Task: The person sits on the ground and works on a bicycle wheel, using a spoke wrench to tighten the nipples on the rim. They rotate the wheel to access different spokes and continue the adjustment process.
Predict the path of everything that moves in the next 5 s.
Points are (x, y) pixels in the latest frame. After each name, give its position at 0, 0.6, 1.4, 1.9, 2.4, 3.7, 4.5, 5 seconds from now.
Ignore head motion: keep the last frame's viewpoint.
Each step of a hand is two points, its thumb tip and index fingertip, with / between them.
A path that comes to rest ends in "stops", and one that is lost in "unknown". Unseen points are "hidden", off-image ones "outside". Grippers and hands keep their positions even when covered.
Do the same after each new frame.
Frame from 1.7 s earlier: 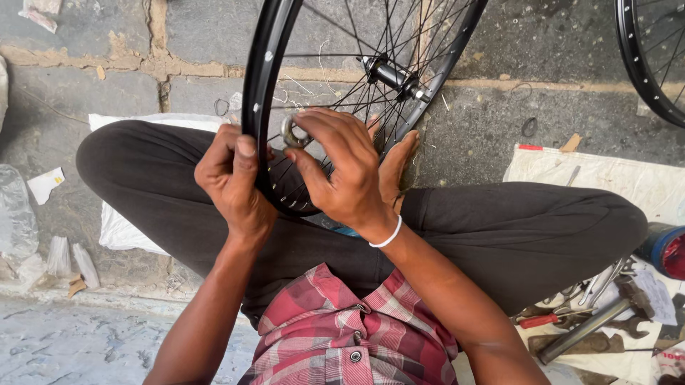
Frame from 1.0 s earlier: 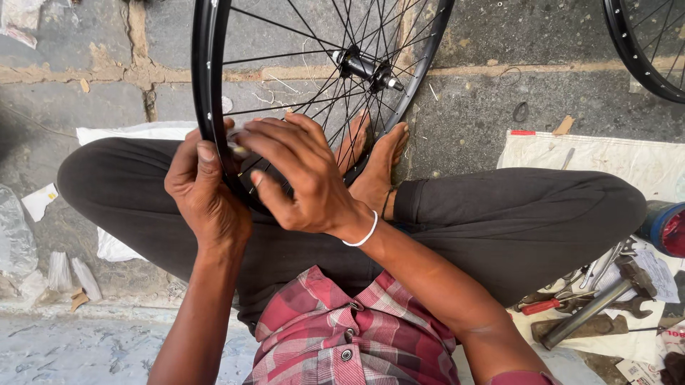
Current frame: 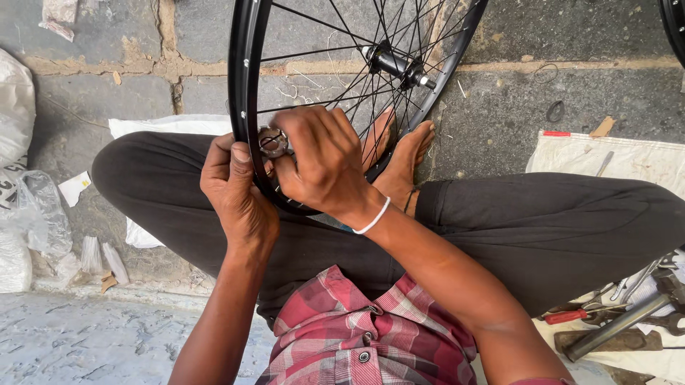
round metal spoke wrench: (273, 142) (280, 145) (287, 154) (300, 131) (286, 157) (281, 160) (299, 146) (263, 149)
left hand: (237, 142)/(249, 135) (250, 155)/(254, 135) (259, 157)/(259, 142) (234, 119)/(261, 130) (264, 160)/(269, 161) (252, 161)/(269, 154) (242, 145)/(250, 153) (226, 145)/(240, 143)
right hand: (276, 147)/(275, 122) (291, 167)/(288, 138) (291, 172)/(281, 129) (302, 151)/(308, 130) (295, 172)/(291, 140) (298, 177)/(289, 151) (293, 164)/(301, 142) (284, 157)/(270, 129)

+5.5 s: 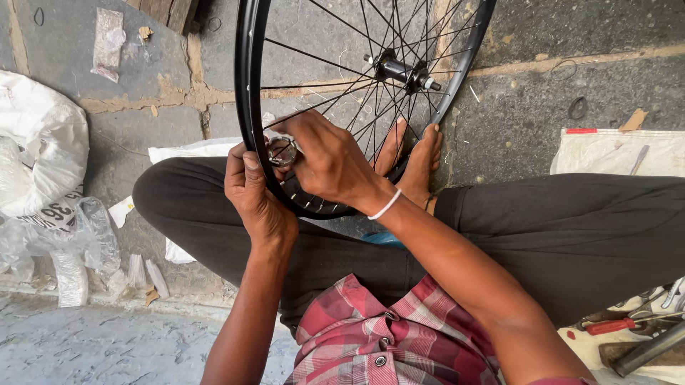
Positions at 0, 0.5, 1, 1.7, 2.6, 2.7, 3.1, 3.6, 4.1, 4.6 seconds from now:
black spoked bicycle wheel: (385, 66) (381, 66) (381, 64) (376, 79) (373, 76) (375, 67) (375, 71) (375, 75) (381, 74) (374, 64)
round metal spoke wrench: (281, 150) (280, 152) (278, 147) (284, 160) (285, 151) (286, 146) (286, 149) (289, 148) (295, 148) (288, 131)
left hand: (247, 158)/(258, 149) (244, 156)/(258, 150) (247, 152)/(262, 143) (255, 155)/(268, 155) (255, 149)/(270, 146) (253, 150)/(269, 145) (254, 145)/(270, 143) (259, 148)/(275, 144) (261, 147)/(280, 142) (225, 128)/(265, 129)
right hand: (294, 157)/(283, 132) (293, 169)/(278, 140) (282, 168)/(283, 147) (298, 169)/(288, 142) (294, 159)/(282, 131) (295, 160)/(282, 127) (297, 159)/(285, 127) (298, 159)/(299, 139) (300, 151)/(297, 131) (294, 155)/(297, 134)

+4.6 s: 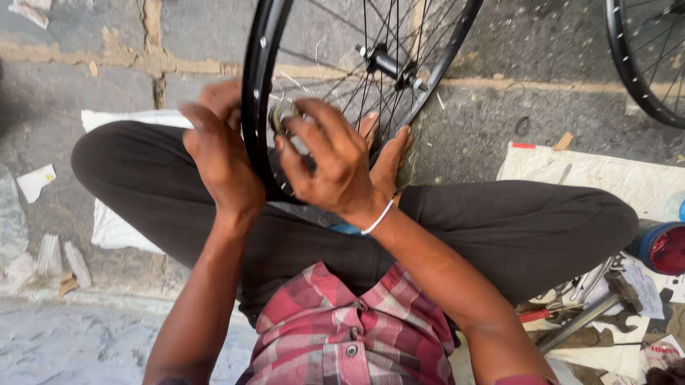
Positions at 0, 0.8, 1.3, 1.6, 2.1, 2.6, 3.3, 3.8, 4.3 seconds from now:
black spoked bicycle wheel: (378, 60) (386, 67) (383, 68) (388, 60) (385, 65) (392, 72) (381, 60) (379, 65) (375, 65)
round metal spoke wrench: (284, 118) (281, 143) (275, 140) (281, 133) (280, 140) (301, 156) (281, 142) (289, 149) (285, 147)
left hand: (218, 107)/(256, 113) (246, 141)/(259, 138) (251, 140)/(261, 126) (251, 137)/(263, 131) (251, 140)/(260, 133) (270, 153)/(284, 165) (248, 144)/(261, 150) (255, 145)/(270, 145) (253, 146)/(269, 146)
right hand: (287, 144)/(294, 122) (283, 151)/(281, 118) (288, 155)/(287, 125) (291, 148)/(285, 115) (283, 166)/(285, 131) (308, 165)/(311, 135) (289, 161)/(283, 127) (292, 165)/(289, 120) (298, 162)/(291, 138)

